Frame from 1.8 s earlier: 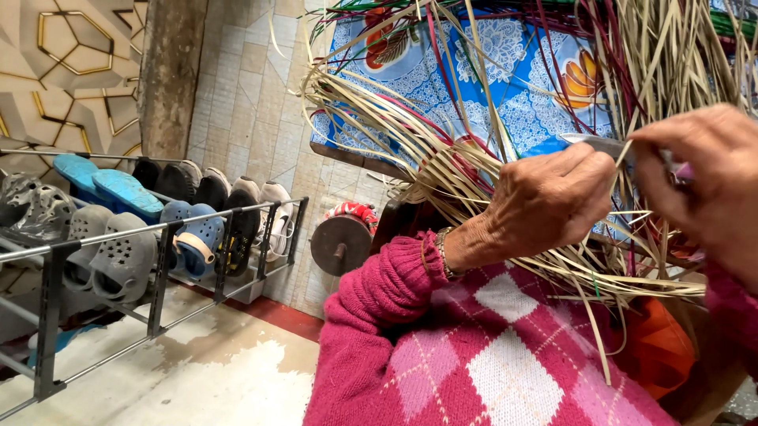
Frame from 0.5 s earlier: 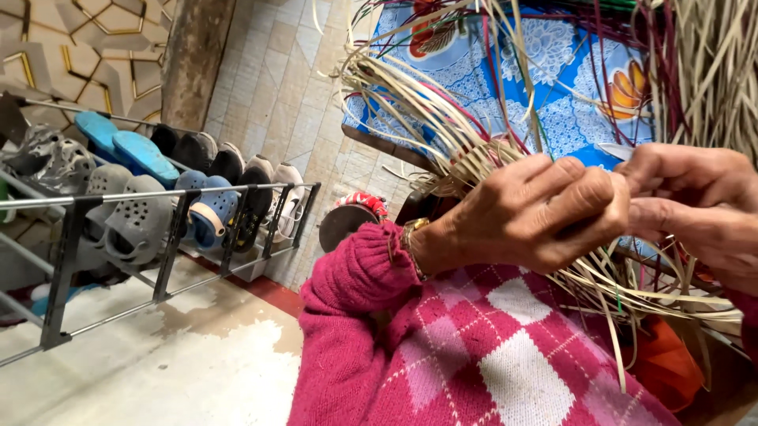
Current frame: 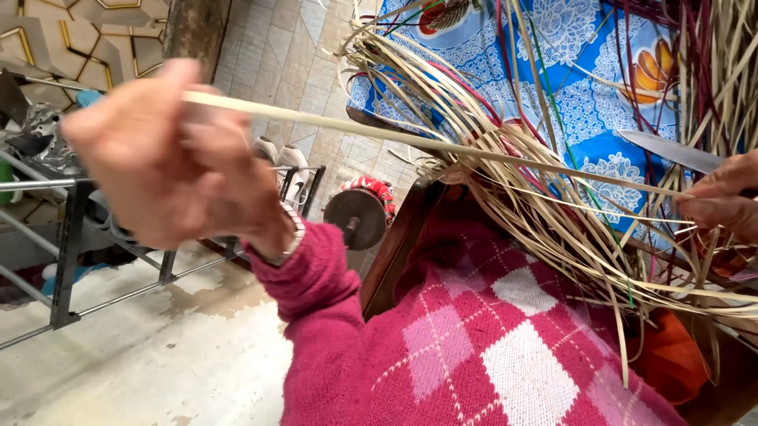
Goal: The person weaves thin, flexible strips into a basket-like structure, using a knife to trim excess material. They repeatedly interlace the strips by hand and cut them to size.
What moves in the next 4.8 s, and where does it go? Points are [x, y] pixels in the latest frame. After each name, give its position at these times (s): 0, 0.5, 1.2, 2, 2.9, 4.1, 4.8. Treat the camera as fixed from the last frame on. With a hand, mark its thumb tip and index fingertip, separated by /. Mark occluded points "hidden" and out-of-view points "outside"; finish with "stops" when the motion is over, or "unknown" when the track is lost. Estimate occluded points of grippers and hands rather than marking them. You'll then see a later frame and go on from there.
partly woven basket with long loose strips: [497, 154] [497, 154] [497, 154] [496, 152] [499, 152] [507, 149] [523, 148]
thin beige weaving strip: [438, 144] [549, 50] [426, 141] [474, 176] [484, 151] [459, 187] [631, 167]
left hand: [185, 122]/[200, 76] [295, 107]/[238, 105] [335, 23]/[369, 23] [456, 151]/[443, 148] [467, 149]/[464, 153] [487, 147]/[485, 152] [490, 159]/[488, 161]
right hand: [678, 208]/[678, 217] [659, 147]/[663, 135] [543, 299]/[533, 288] [504, 155]/[501, 146] [502, 155]/[494, 128] [499, 180]/[505, 177] [509, 175]/[520, 166]

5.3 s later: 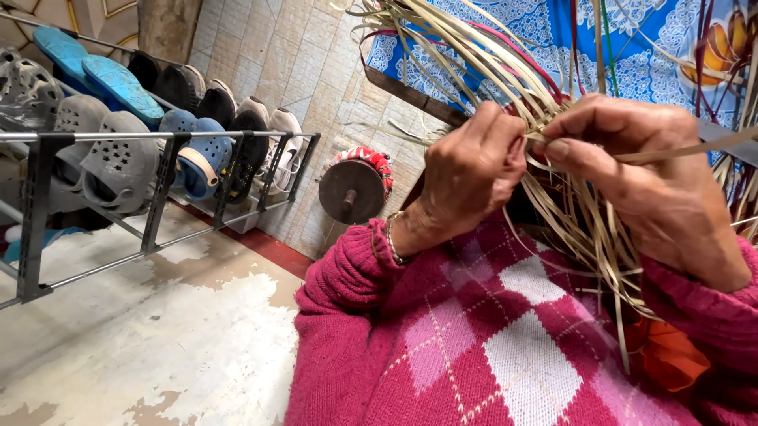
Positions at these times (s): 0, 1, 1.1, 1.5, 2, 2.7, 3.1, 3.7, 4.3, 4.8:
partly woven basket with long loose strips: [539, 128] [547, 128] [544, 127] [549, 123] [545, 122] [553, 121] [555, 116] [558, 115] [559, 122] [564, 120]
thin beige weaving strip: [663, 154] [617, 183] [655, 128] [683, 153] [608, 67] [628, 185] [650, 186] [681, 186] [667, 203] [686, 211]
left hand: [521, 132]/[513, 141] [530, 126]/[521, 135] [529, 129]/[521, 136] [539, 133]/[529, 138] [529, 135]/[536, 127] [541, 126]/[535, 128] [548, 125]/[521, 135] [547, 116]/[537, 128] [553, 125]/[550, 125] [555, 121]/[553, 121]
right hand: [543, 145]/[537, 145] [557, 162]/[574, 148] [544, 155]/[566, 142] [555, 135]/[554, 132] [542, 134]/[544, 101] [556, 152]/[562, 153] [573, 130]/[570, 119] [568, 141]/[563, 118] [563, 144]/[582, 156] [575, 135]/[589, 136]

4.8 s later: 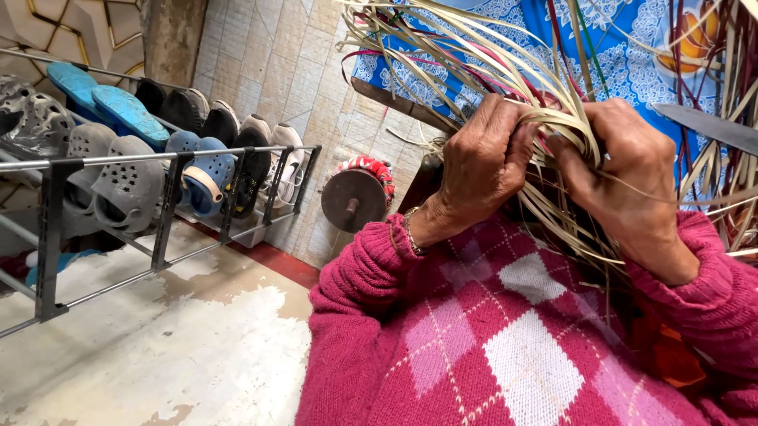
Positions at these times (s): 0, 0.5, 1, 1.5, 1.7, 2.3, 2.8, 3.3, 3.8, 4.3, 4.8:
partly woven basket with long loose strips: [542, 121] [542, 125] [545, 129] [536, 116] [525, 124] [496, 103] [473, 114] [483, 106] [450, 109] [461, 124] [459, 116]
thin beige weaving strip: [669, 201] [676, 198] [680, 143] [683, 87] [698, 204] hidden hidden hidden hidden hidden hidden
left hand: [532, 122]/[531, 122] [538, 129]/[536, 125] [547, 134]/[541, 127] [533, 117]/[544, 109] [512, 120]/[516, 124] [503, 87]/[481, 89] [481, 60]/[467, 81] outside outside [366, 82]/[357, 64] [457, 135]/[452, 102]
right hand: [555, 134]/[569, 134] [548, 147]/[571, 159] [564, 138]/[568, 157] [570, 131]/[581, 125] [556, 170]/[577, 150] [493, 145]/[493, 122] [507, 106]/[517, 112] [528, 142]/[530, 126] [607, 237]/[596, 201] [679, 242]/[716, 201] [505, 134]/[516, 106]

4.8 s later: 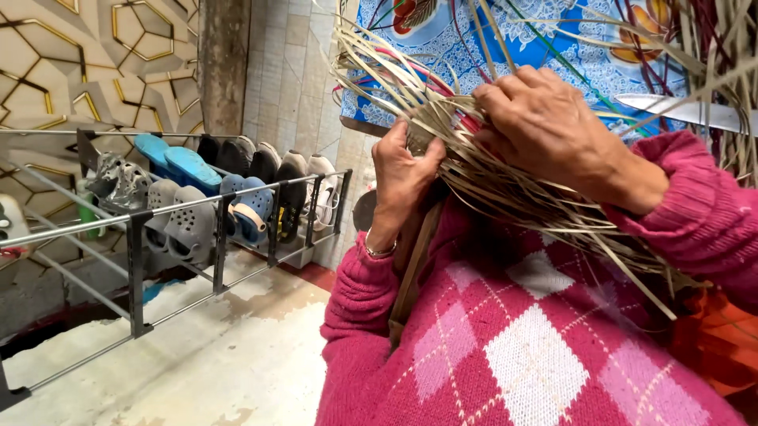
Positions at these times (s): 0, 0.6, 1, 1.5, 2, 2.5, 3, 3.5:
partly woven basket with long loose strips: [436, 121] [440, 106] [440, 101] [440, 110] [447, 99] [445, 83] [453, 83] [459, 80]
left hand: [439, 138]/[430, 109] [435, 118]/[437, 96] [436, 107]/[435, 89] [412, 104]/[416, 120] [423, 77]/[428, 96] [411, 49]/[421, 81] [417, 49]/[433, 57] [421, 45]/[434, 67]
right hand: [480, 131]/[487, 103] [498, 111]/[475, 96] [494, 111]/[467, 89] [465, 138]/[460, 95] [456, 143]/[480, 84] [478, 122]/[510, 132] [488, 91]/[524, 97] [497, 96]/[525, 109]

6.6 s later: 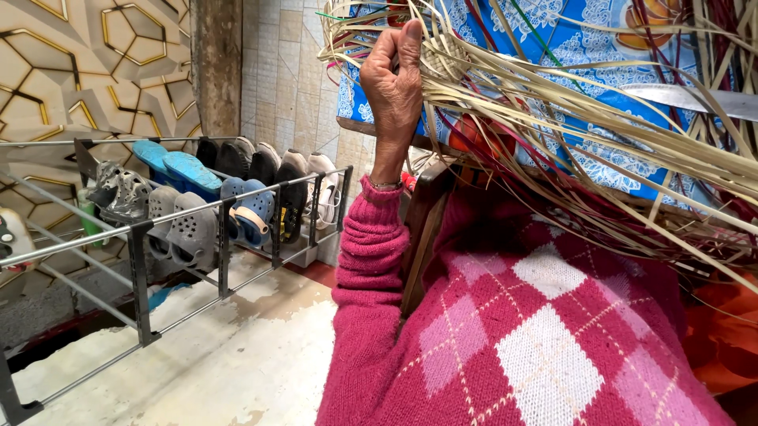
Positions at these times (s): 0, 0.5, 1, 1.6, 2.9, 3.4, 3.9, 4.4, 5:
knife with purple handle: [725, 103] [725, 103] outside outside outside [753, 171] outside outside [750, 100]
partly woven basket with long loose strips: [443, 69] [446, 71] [461, 96] [437, 96] stops
thin beige weaving strip: hidden hidden hidden outside outside [754, 173] outside [718, 162] [721, 129]
left hand: [415, 30]/[407, 67] [417, 41]/[417, 70] [448, 73]/[441, 87] [692, 181]/[683, 118] [726, 180]/[741, 174] [667, 210]/[710, 190] [637, 223]/[656, 229] [534, 231]/[537, 240] [514, 171]/[542, 148]

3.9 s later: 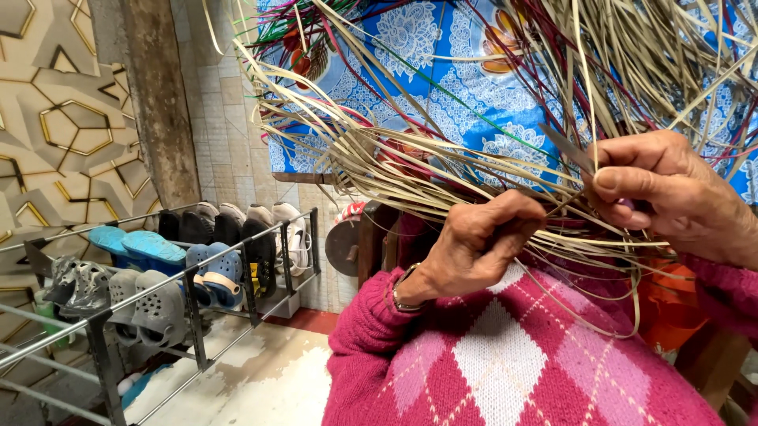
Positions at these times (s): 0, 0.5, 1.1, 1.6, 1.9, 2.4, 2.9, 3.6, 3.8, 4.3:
knife with purple handle: [586, 166] [577, 143] [528, 131] [478, 178] [491, 154] [545, 80] [533, 47] [518, 6] [452, 124] [433, 125]
thin beige weaving strip: [593, 148] [548, 171] [544, 144] [498, 156] [496, 178] [478, 162] [177, 201] [481, 94] [474, 108] [434, 165]
left hand: [530, 224]/[544, 227] [452, 248]/[459, 255] [407, 205]/[432, 179] [501, 208]/[510, 192] [459, 228]/[456, 233] [389, 253]/[393, 261] [202, 241]/[209, 234] [449, 166]/[455, 165] [456, 154]/[458, 157] [426, 198]/[418, 205]
right hand: [590, 180]/[620, 208] [594, 142]/[617, 172] [558, 137]/[581, 169] [524, 181]/[547, 207] [529, 157]/[564, 185] [600, 83]/[614, 116] [656, 77]/[674, 92] outside/[557, 27] [479, 131]/[494, 136] [485, 132]/[519, 168]

